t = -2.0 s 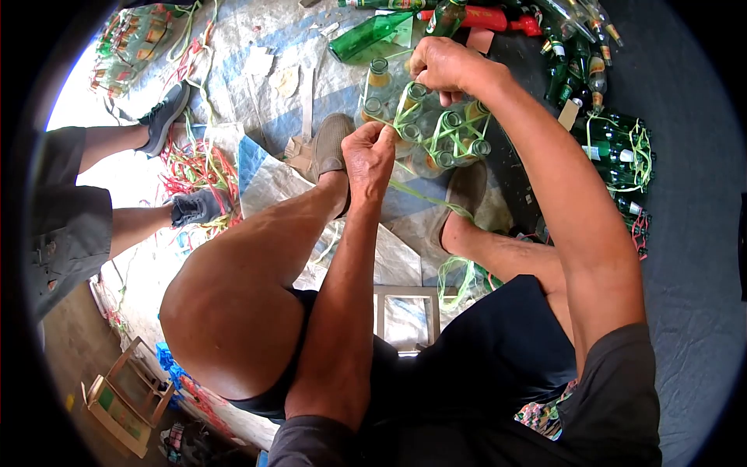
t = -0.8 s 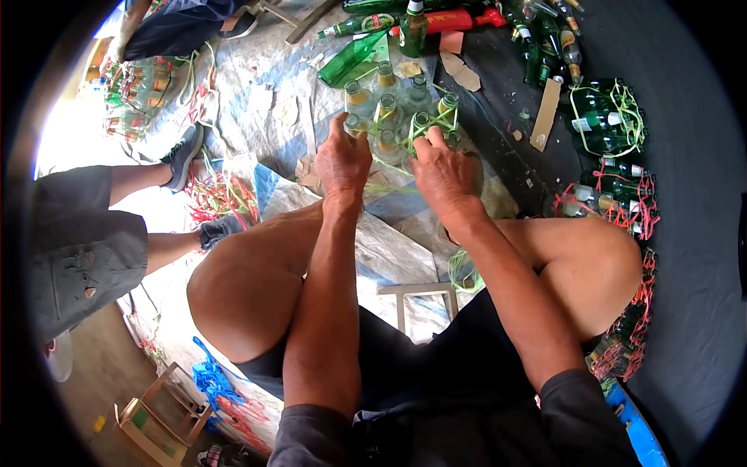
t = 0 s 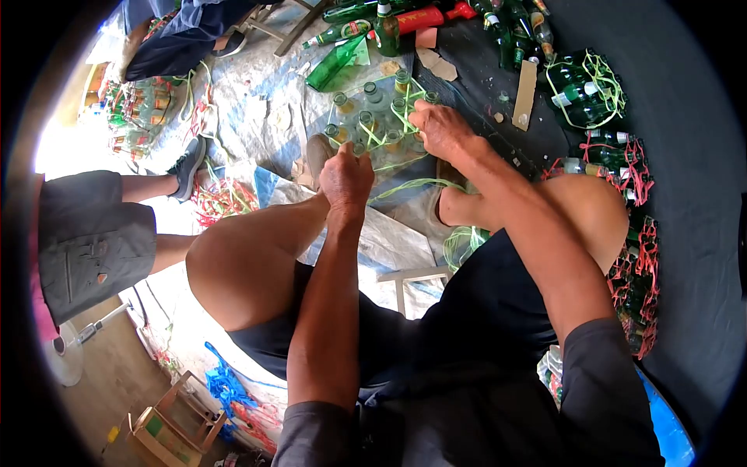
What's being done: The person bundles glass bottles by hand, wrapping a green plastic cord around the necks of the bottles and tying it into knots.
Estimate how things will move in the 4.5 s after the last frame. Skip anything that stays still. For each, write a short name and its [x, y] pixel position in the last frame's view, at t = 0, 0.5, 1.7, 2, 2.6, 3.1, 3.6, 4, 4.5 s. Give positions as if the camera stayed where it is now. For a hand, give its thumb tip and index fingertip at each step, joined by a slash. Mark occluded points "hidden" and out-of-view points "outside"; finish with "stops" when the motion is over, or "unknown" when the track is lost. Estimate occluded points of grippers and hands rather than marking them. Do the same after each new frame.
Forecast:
bundle of clear glass bottles: [383, 119] [388, 141] [394, 147] [396, 144] [397, 141] [395, 144] [391, 145] [391, 145] [386, 151]
light green plastic cord: [378, 142] [391, 167] [396, 174] [396, 167] [391, 165] [389, 165] [385, 165] [382, 171] [377, 183]
left hand: [365, 154]/[351, 146] [385, 180]/[372, 178] [392, 189]/[381, 193] [389, 186]/[383, 186] [382, 165]/[375, 166] [379, 167]/[369, 171] [374, 172]/[363, 179] [365, 183]/[359, 187] [364, 190]/[363, 192]
right hand: [421, 132]/[420, 126] [439, 144]/[428, 141] [410, 169]/[403, 166] [409, 166]/[403, 164] [403, 169]/[400, 161] [399, 173]/[400, 163] [401, 169]/[402, 161] [398, 170]/[401, 161] [398, 167]/[396, 160]

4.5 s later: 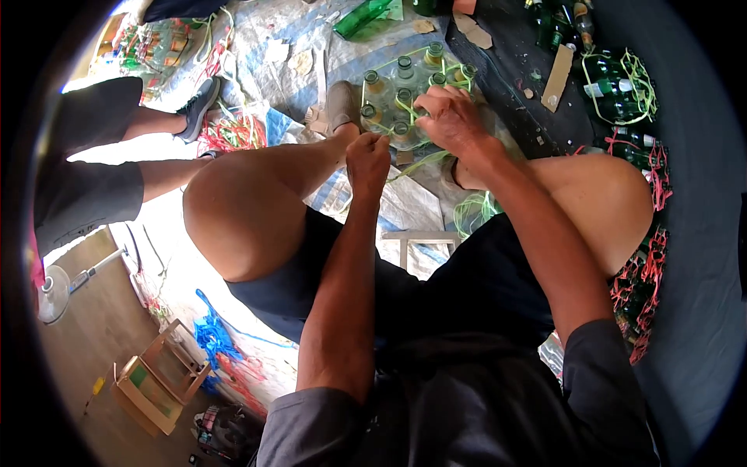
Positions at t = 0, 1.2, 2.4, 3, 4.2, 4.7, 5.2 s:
light green plastic cord: [399, 131] [388, 126] [396, 118] stops
left hand: [384, 137]/[382, 140] [386, 119]/[387, 132] [387, 122]/[390, 130] [385, 124]/[390, 129] [387, 123]/[392, 121] stops
right hand: [424, 116]/[423, 108] [405, 115]/[395, 117] [414, 98]/[410, 89] [411, 83]/[413, 77] [406, 78]/[404, 76] [410, 81]/[410, 85] [404, 96]/[409, 95]

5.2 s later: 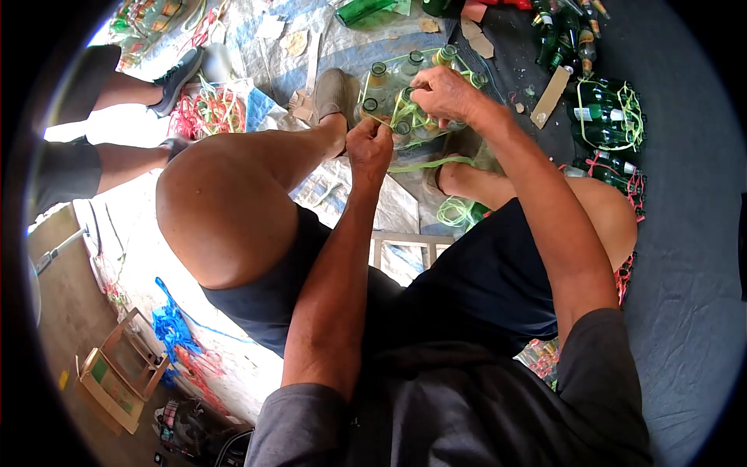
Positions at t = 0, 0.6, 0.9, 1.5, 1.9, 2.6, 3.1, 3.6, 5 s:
left hand: [388, 123]/[392, 120] [386, 124]/[390, 122] [386, 123]/[389, 123] [386, 125]/[389, 126] [379, 121]/[375, 121] [372, 121]/[366, 120] [373, 110]/[366, 113] [382, 91]/[376, 90] [363, 93]/[359, 95]
right hand: [414, 96]/[417, 96] [413, 101]/[412, 89] [412, 100]/[415, 86] [424, 93]/[417, 83] [427, 97]/[421, 80] [403, 132]/[408, 121] [406, 130]/[408, 119] [407, 126]/[406, 117] [398, 144]/[413, 125]

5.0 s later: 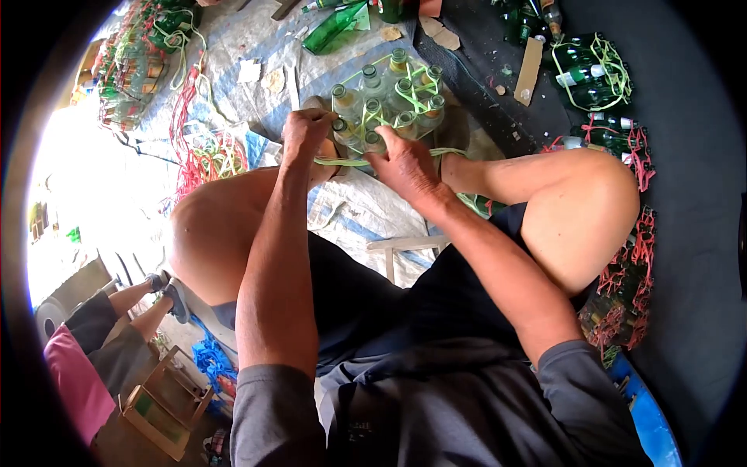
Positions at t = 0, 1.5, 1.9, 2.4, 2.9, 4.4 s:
light green plastic cord: [360, 131] [409, 117] [406, 125] [394, 141] stops
left hand: [332, 115]/[330, 117] [405, 139]/[408, 148] [401, 145]/[404, 149] [398, 145]/[400, 146] [389, 136]/[391, 150] [389, 141]/[391, 152]
right hand: [369, 154]/[379, 133] [438, 108]/[420, 96] [433, 106]/[426, 87] [401, 128]/[393, 130] [396, 140]/[393, 141] [404, 125]/[402, 123]

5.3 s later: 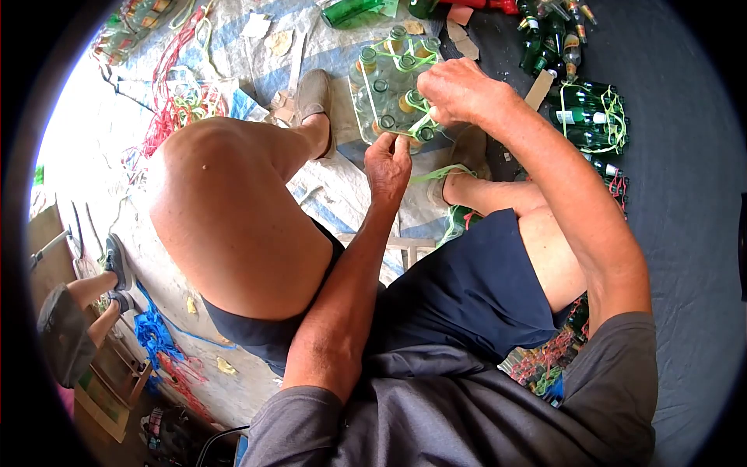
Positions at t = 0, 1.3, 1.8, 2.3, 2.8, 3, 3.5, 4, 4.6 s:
left hand: [404, 134]/[408, 141] [403, 133]/[408, 140] [404, 131]/[411, 136] [405, 132]/[410, 137] [399, 137]/[402, 143] [398, 137]/[398, 142] [392, 137]/[389, 139] [388, 136]/[380, 135] [394, 123]/[385, 124]
right hand: [443, 106]/[442, 97] [430, 83]/[426, 80] [423, 81]/[419, 79] [421, 78]/[410, 78] [430, 96]/[417, 92] [423, 86]/[417, 84] [412, 134]/[427, 100] [413, 133]/[426, 99] [421, 130]/[428, 104]

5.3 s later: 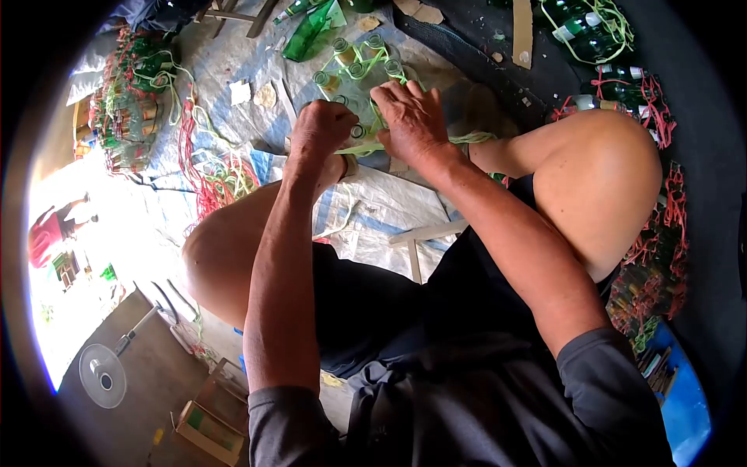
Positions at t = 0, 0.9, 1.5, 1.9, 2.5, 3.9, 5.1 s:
bundle of clear glass bottles: [366, 91] [366, 96] [369, 91] [369, 98] [370, 106] [364, 104] [364, 104]
light green plastic cord: [371, 128] [373, 127] [377, 125] [390, 126] [399, 130] [379, 135] [386, 132]
left hand: [351, 119]/[349, 119] [349, 126]/[342, 130] [348, 128]/[349, 134] [376, 140]/[383, 142] [397, 143]/[402, 143] [384, 132]/[389, 142] [384, 131]/[391, 143]
right hand: [391, 121]/[379, 100] [392, 134]/[390, 112] [394, 136]/[396, 124] [421, 117]/[416, 108] [428, 104]/[413, 87] [398, 134]/[387, 139] [395, 111]/[388, 106]

